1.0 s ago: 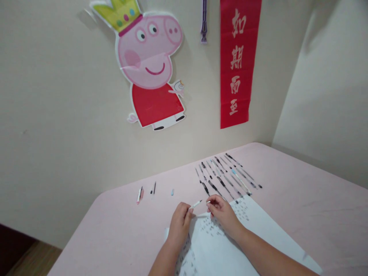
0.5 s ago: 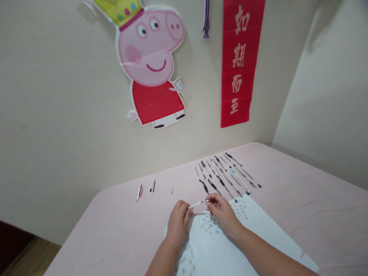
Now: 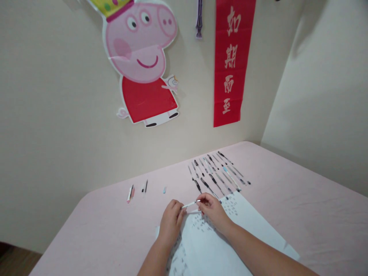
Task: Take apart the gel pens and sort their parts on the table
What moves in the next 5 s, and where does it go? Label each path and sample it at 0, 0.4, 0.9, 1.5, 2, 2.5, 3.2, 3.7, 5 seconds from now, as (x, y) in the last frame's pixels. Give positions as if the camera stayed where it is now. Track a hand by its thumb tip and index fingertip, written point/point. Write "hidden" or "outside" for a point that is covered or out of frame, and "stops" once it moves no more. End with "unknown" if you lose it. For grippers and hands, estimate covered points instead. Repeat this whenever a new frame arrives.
small silver pen tip cone: (198, 201) (198, 202) (197, 204) (197, 205) hidden hidden hidden hidden (187, 193)
right hand: (196, 203)/(197, 202) (196, 204)/(197, 203) (195, 206)/(197, 206) (195, 206)/(197, 207) (198, 202)/(197, 206) (198, 200)/(199, 209) (196, 206)/(197, 209) (197, 205)/(198, 210) (199, 204)/(195, 196)

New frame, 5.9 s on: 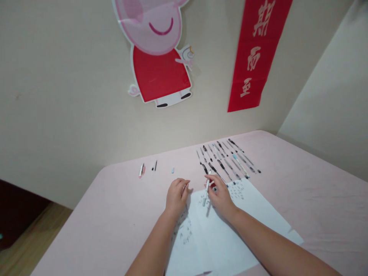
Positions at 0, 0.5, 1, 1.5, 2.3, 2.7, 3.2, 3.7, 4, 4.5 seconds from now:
white gel pen: (208, 186) (208, 188) (208, 193) (214, 199) stops
left hand: (187, 185)/(191, 183) (184, 206)/(191, 203) (185, 214)/(198, 215) (187, 218)/(200, 219) (187, 218)/(202, 216) stops
right hand: (208, 185)/(204, 177) (203, 187)/(201, 197) (201, 203)/(200, 204) (206, 208)/(205, 210) stops

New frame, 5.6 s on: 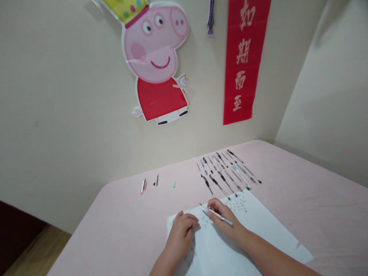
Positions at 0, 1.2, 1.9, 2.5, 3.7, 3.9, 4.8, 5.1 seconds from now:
white gel pen: (219, 217) (209, 205) (207, 203) (208, 204) (206, 204) (205, 204) (195, 175) (193, 169)
small silver pen tip cone: (204, 212) (196, 198) (193, 198) (194, 199) hidden hidden hidden hidden
light blue pen cap: (174, 185) hidden (187, 198) (190, 199) (195, 201) (194, 200) (194, 168) (192, 166)
left hand: (191, 229)/(201, 227) (174, 185)/(176, 187) (187, 203)/(189, 198) (189, 204)/(193, 199) (194, 203)/(196, 202) (192, 203)/(195, 198) (188, 199)/(192, 197) (189, 198)/(192, 197)
right hand: (208, 212)/(207, 211) (210, 206)/(207, 205) (210, 204)/(208, 207) (210, 205)/(208, 208) (211, 202)/(205, 203) (209, 205)/(203, 203) (195, 184)/(192, 178) (194, 178)/(191, 176)

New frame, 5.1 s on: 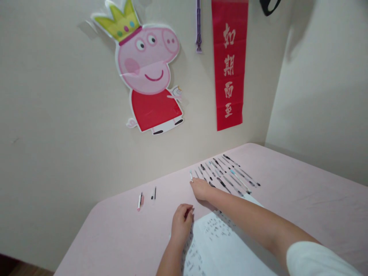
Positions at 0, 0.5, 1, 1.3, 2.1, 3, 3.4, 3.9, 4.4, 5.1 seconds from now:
black ink refill: (155, 193) (155, 193) (155, 193) (155, 193) (155, 193) (176, 192) (180, 193) (181, 192) (183, 191) (189, 203)
clear pen barrel: (153, 194) (153, 194) (153, 194) (153, 194) (153, 194) (174, 194) (180, 195) (181, 195) (192, 210) (174, 202)
left hand: (191, 210)/(194, 209) (190, 211)/(194, 209) (192, 213)/(195, 211) (191, 214)/(195, 212) (165, 201)/(168, 196) (172, 202)/(176, 196) (173, 200)/(176, 200) (175, 200)/(177, 200) (189, 199)/(188, 204) (177, 200)/(177, 199)
right hand: (194, 188)/(191, 186) (193, 193)/(189, 188) (199, 226)/(191, 218) (201, 227)/(191, 219) (201, 225)/(192, 221) (200, 223)/(192, 219) (201, 223)/(192, 220) (201, 223)/(192, 219) (200, 215)/(195, 215) (199, 217)/(198, 220)

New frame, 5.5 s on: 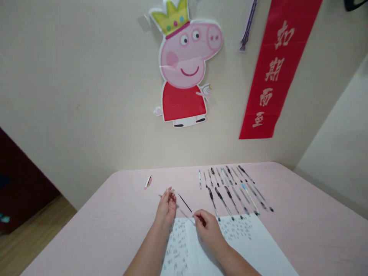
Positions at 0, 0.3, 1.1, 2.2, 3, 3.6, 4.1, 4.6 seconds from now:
black ink refill: (186, 204) (185, 204) (192, 202) (203, 208) (203, 211) (210, 202) stops
clear pen barrel: (174, 193) (174, 193) (192, 201) (203, 208) (203, 211) (209, 202) stops
small black pen end plug: (161, 196) (161, 196) (161, 196) (161, 196) (161, 197) (190, 204) stops
left hand: (170, 190)/(170, 189) (170, 190)/(171, 188) (194, 204)/(193, 207) (200, 209)/(198, 198) (163, 198)/(164, 199) (191, 207)/(189, 204) stops
right hand: (196, 218)/(193, 221) (196, 219)/(193, 222) (193, 215)/(194, 204) (201, 206)/(200, 212) (202, 205)/(203, 210) (207, 201)/(206, 203) stops

